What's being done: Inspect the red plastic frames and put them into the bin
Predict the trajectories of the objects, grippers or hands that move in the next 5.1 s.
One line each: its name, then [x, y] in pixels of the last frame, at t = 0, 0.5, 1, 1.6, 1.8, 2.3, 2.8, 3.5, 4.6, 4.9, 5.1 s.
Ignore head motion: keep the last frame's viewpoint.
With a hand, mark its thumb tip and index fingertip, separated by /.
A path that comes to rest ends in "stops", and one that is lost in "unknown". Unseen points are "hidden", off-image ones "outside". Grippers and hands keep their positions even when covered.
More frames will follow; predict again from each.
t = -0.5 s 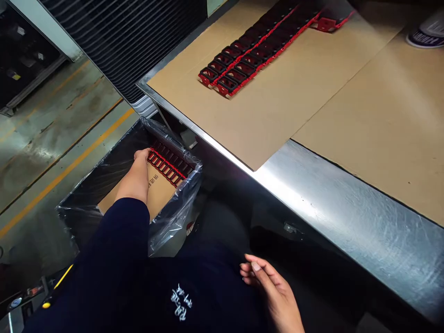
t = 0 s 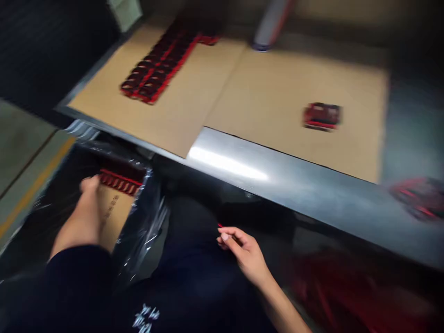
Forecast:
red and black plastic frame: [425, 207] outside [426, 198] [239, 252] [243, 269] [241, 270] [239, 263] [239, 263] [234, 272] [239, 280] [238, 275]
red and black plastic frame: [413, 192] [437, 191] [394, 196] [226, 257] [226, 271] [221, 259] [218, 263] [218, 262] [218, 274] [222, 281] [224, 280]
right hand: [223, 233]/[220, 232] [407, 193]/[441, 190] [365, 203]/[368, 201] [235, 284]/[262, 241] [230, 295]/[248, 240] [231, 288]/[244, 246] [255, 288]/[255, 255] [245, 292]/[241, 289] [246, 297]/[242, 289] [257, 256]/[248, 274] [255, 273]/[244, 267]

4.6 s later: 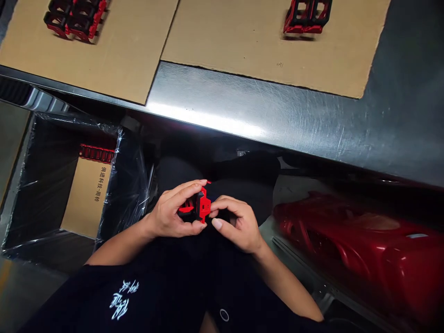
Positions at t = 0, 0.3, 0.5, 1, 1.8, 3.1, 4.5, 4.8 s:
red and black plastic frame: [203, 205] [207, 211] [206, 206] [211, 203] [211, 206] [198, 203] [202, 195] [204, 195]
red and black plastic frame: [186, 207] [190, 212] [190, 211] [194, 211] [193, 211] [185, 206] [186, 200] [179, 196]
left hand: [204, 223]/[205, 187] [206, 225]/[207, 189] [205, 220]/[201, 183] [209, 218]/[196, 190] [211, 227]/[205, 183] [207, 226]/[194, 182] [203, 220]/[194, 178] [185, 199]/[190, 188]
right hand: [208, 219]/[205, 214] [220, 187]/[215, 204] [216, 200]/[210, 199] [206, 210]/[207, 196] [210, 208]/[209, 201] [206, 204]/[201, 202] [204, 209]/[206, 194] [209, 200]/[207, 189]

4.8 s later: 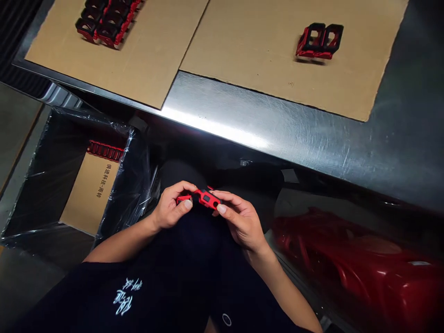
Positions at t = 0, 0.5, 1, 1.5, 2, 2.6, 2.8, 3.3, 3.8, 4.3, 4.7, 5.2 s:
red and black plastic frame: [210, 200] [192, 210] [103, 170] [135, 177] [131, 180] hidden hidden hidden hidden hidden hidden hidden
red and black plastic frame: [185, 199] [176, 209] [99, 174] [110, 177] [121, 180] [203, 184] [222, 198] [218, 205] [216, 209] [216, 206] [211, 198] [211, 206]
left hand: [191, 202]/[196, 192] [183, 223]/[192, 208] [109, 168]/[108, 169] [135, 182]/[135, 177] [127, 179]/[126, 176] [200, 169]/[204, 165] [221, 183]/[224, 179] [215, 221]/[228, 187] [212, 221]/[222, 185] [203, 208]/[222, 182] [213, 220]/[210, 176] [209, 217]/[216, 184]
right hand: [215, 205]/[212, 194] [192, 213]/[186, 207] [204, 184]/[207, 183] [202, 178]/[209, 180] [202, 178]/[208, 180] [192, 198]/[196, 197] [209, 211]/[215, 215] [211, 217]/[212, 219] [220, 222]/[218, 218] [216, 220]/[216, 222] [211, 216]/[210, 214] [214, 214]/[207, 215]

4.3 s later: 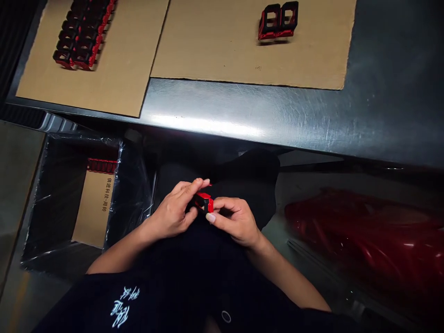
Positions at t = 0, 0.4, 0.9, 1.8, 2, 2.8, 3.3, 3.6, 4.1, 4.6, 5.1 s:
red and black plastic frame: [204, 202] [199, 195] [199, 202] [194, 204] [197, 206] [197, 213] [196, 208] [199, 205] [200, 210] [202, 205] [190, 206]
left hand: [195, 206]/[203, 177] [205, 216]/[194, 173] [201, 213]/[197, 179] [198, 216]/[193, 181] [198, 219]/[198, 183] [196, 226]/[202, 190] [197, 217]/[190, 181] [201, 216]/[187, 187] [208, 225]/[190, 199] [209, 224]/[194, 179] [201, 229]/[187, 186]
right hand: [205, 215]/[206, 217] [202, 212]/[199, 210] [205, 209]/[197, 212] [203, 215]/[200, 213] [208, 209]/[202, 207] [207, 198]/[204, 203] [202, 212]/[200, 203] [193, 217]/[196, 206] [206, 212]/[200, 201] [203, 206]/[200, 200] [202, 208]/[197, 199]

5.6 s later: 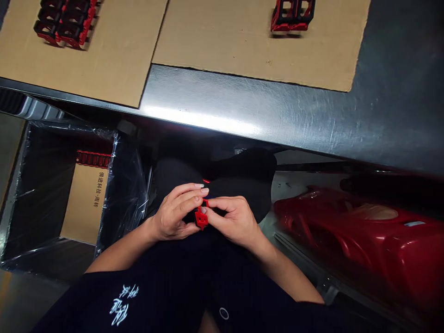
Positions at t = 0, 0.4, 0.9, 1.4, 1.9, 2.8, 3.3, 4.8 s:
red and black plastic frame: [201, 215] [203, 217] [202, 219] [200, 217] [191, 204] [194, 202] [192, 198] [110, 185]
left hand: [208, 225]/[206, 199] [209, 230]/[208, 199] [210, 232]/[209, 198] [207, 232]/[205, 197] [199, 226]/[188, 182] [200, 224]/[190, 182] [201, 219]/[188, 181] [116, 181]/[114, 180]
right hand: [202, 208]/[199, 216] [208, 212]/[204, 224] [206, 215]/[206, 226] [207, 215]/[199, 221] [210, 210]/[192, 199] [200, 218]/[190, 207] [195, 215]/[194, 201] [195, 187]/[199, 181]

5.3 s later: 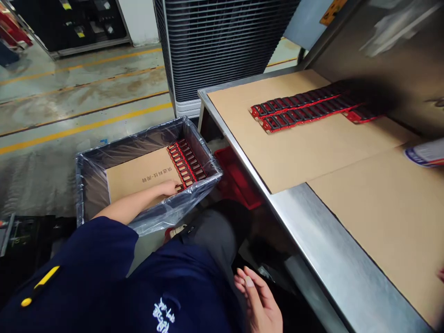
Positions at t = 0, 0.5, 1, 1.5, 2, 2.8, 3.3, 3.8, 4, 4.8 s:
red and black plastic frame: outside outside outside [280, 278] [251, 306] [245, 303] [243, 306] [247, 290] [246, 297] [251, 306]
red and black plastic frame: outside outside outside [290, 287] [263, 326] [264, 320] [263, 328] [267, 320] [266, 316] [261, 318]
left hand: [182, 189]/[180, 186] [185, 184]/[183, 179] [219, 245]/[229, 237] [303, 297]/[287, 279] [283, 325]/[274, 315] outside/[267, 322] [250, 330]/[275, 324] [249, 311]/[277, 301] [252, 321]/[278, 298] outside/[296, 316]
right hand: [246, 278]/[243, 269] [347, 322]/[333, 304] outside [262, 311]/[279, 303] outside/[295, 316] outside/[299, 325] outside outside outside [255, 331]/[255, 332]

